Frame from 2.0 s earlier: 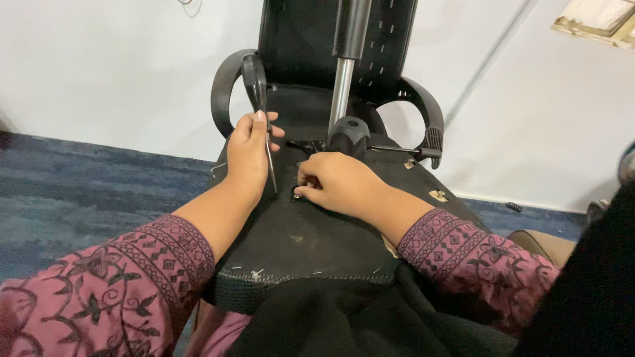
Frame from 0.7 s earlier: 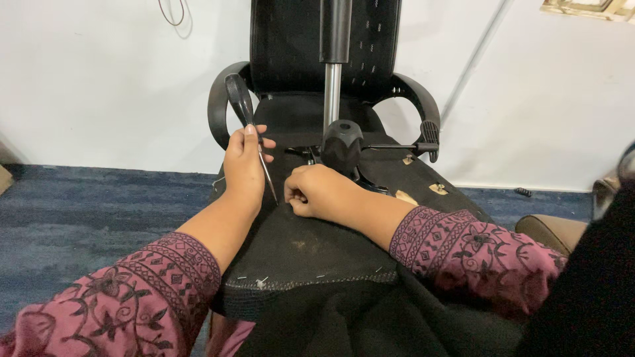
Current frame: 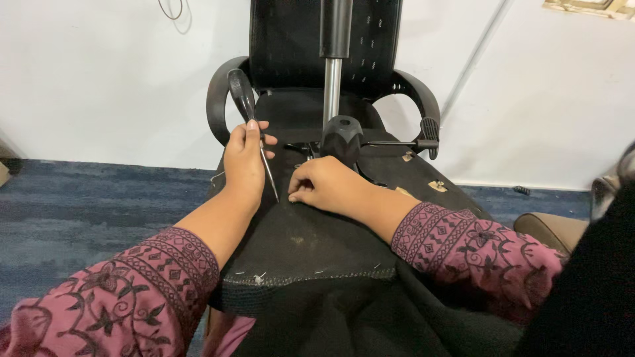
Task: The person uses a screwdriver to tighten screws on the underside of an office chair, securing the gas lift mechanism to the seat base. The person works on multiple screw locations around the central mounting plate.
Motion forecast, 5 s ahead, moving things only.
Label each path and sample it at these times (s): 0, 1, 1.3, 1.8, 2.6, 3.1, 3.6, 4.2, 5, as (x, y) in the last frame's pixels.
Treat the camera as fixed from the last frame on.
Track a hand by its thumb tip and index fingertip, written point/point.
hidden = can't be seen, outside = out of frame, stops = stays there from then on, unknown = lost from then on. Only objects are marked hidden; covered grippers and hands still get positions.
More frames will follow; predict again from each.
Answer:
right hand: (293, 200)/(292, 193) (297, 201)/(291, 196) (295, 202)/(291, 195) (298, 192)/(291, 183) (290, 201)/(304, 193) (293, 200)/(300, 192) (297, 200)/(295, 194) (296, 198)/(295, 188) (291, 199)/(295, 189)

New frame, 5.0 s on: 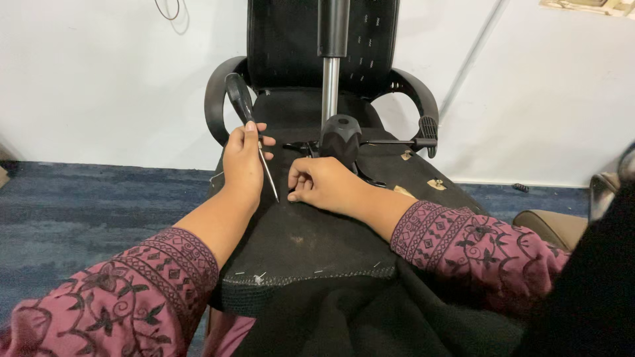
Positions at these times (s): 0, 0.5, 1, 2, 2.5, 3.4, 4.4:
black-handled screwdriver: (252, 132) (251, 132) (254, 132) (267, 128) (270, 127) (277, 127) (286, 130)
left hand: (250, 123)/(265, 130) (250, 125)/(264, 130) (254, 124)/(266, 129) (262, 124)/(277, 118) (260, 122)/(275, 110) (273, 124)/(284, 114) (292, 132)/(289, 140)
right hand: (290, 200)/(294, 189) (301, 195)/(290, 193) (293, 202)/(293, 196) (294, 177)/(284, 167) (287, 184)/(281, 166) (275, 107)/(290, 85) (272, 84)/(268, 75)

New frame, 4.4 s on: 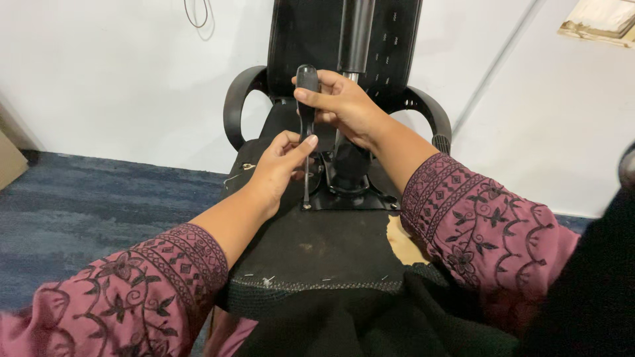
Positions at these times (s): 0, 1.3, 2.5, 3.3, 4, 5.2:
left hand: (313, 138)/(308, 146) (306, 136)/(311, 141) (310, 134)/(310, 141) (302, 135)/(306, 140) (295, 134)/(314, 138) (301, 134)/(312, 141)
right hand: (299, 91)/(294, 83) (305, 84)/(295, 82) (303, 85)/(302, 81) (302, 91)/(304, 83) (312, 85)/(304, 81) (301, 90)/(296, 81)

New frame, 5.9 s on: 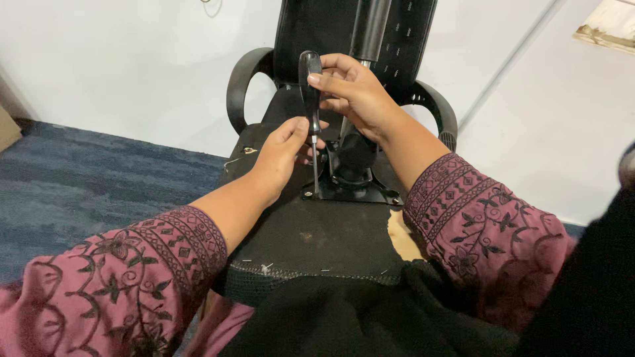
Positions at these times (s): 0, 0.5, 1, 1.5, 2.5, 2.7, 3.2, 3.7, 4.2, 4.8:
left hand: (304, 120)/(324, 128) (303, 117)/(324, 122) (302, 116)/(322, 121) (301, 116)/(321, 121) (299, 114)/(323, 122) (299, 115)/(322, 124) (305, 114)/(325, 126) (315, 121)/(319, 125) (323, 125)/(321, 121) (308, 119)/(322, 123)
right hand: (314, 77)/(311, 66) (317, 75)/(315, 62) (318, 74)/(315, 60) (314, 79)/(313, 66) (310, 82)/(312, 67) (309, 83)/(312, 66) (317, 74)/(314, 68) (332, 66)/(318, 61) (332, 64)/(305, 63) (328, 62)/(305, 62)

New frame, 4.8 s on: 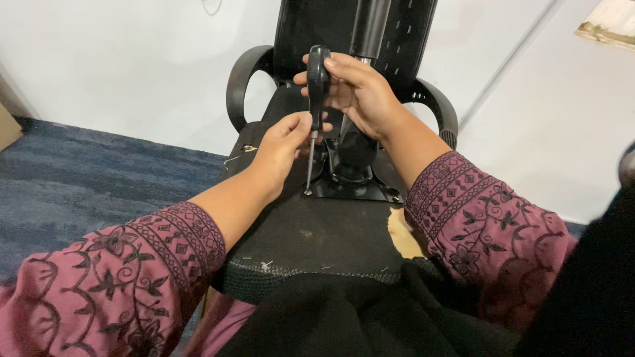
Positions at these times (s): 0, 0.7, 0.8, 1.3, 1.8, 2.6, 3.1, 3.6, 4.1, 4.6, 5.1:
black-handled screwdriver: (316, 119) (318, 118) (316, 118) (317, 118) (316, 119) (321, 112) (317, 98) (327, 100) (326, 106) stops
left hand: (308, 116)/(323, 121) (313, 119)/(324, 121) (315, 120)/(321, 119) (319, 122)/(320, 120) (310, 115)/(328, 125) (315, 132)/(315, 126) (242, 106)/(249, 106) (253, 125)/(252, 126) (254, 124)/(252, 125) (254, 124)/(252, 126) (294, 159)/(303, 142)
right hand: (330, 59)/(307, 59) (327, 64)/(316, 62) (326, 65)/(313, 67) (320, 71)/(316, 66) (324, 66)/(314, 63) (333, 62)/(332, 52) (329, 75)/(336, 59) (327, 72)/(333, 52) (322, 78)/(327, 58) (322, 80)/(326, 62) (322, 73)/(323, 56)

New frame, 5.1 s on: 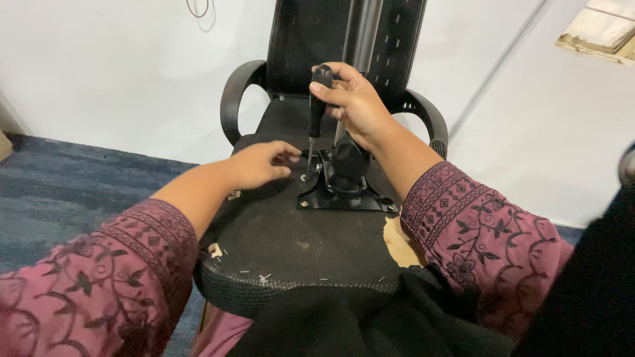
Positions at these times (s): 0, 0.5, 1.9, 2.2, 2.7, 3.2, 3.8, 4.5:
black-handled screwdriver: (316, 121) (318, 122) (312, 128) (296, 139) (318, 137) (314, 136) (317, 129) (340, 145)
left hand: (288, 171)/(296, 154) (296, 184)/(307, 164) (312, 186)/(302, 179) (311, 167)/(304, 159) (310, 149)/(312, 125) (305, 152)/(307, 147) (321, 146)/(319, 114) (329, 158)/(331, 137)
right hand: (314, 87)/(315, 72) (316, 87)/(318, 72) (303, 102)/(300, 71) (293, 146)/(293, 103) (302, 139)/(331, 92) (302, 144)/(317, 102) (306, 140)/(331, 102) (345, 140)/(357, 107)

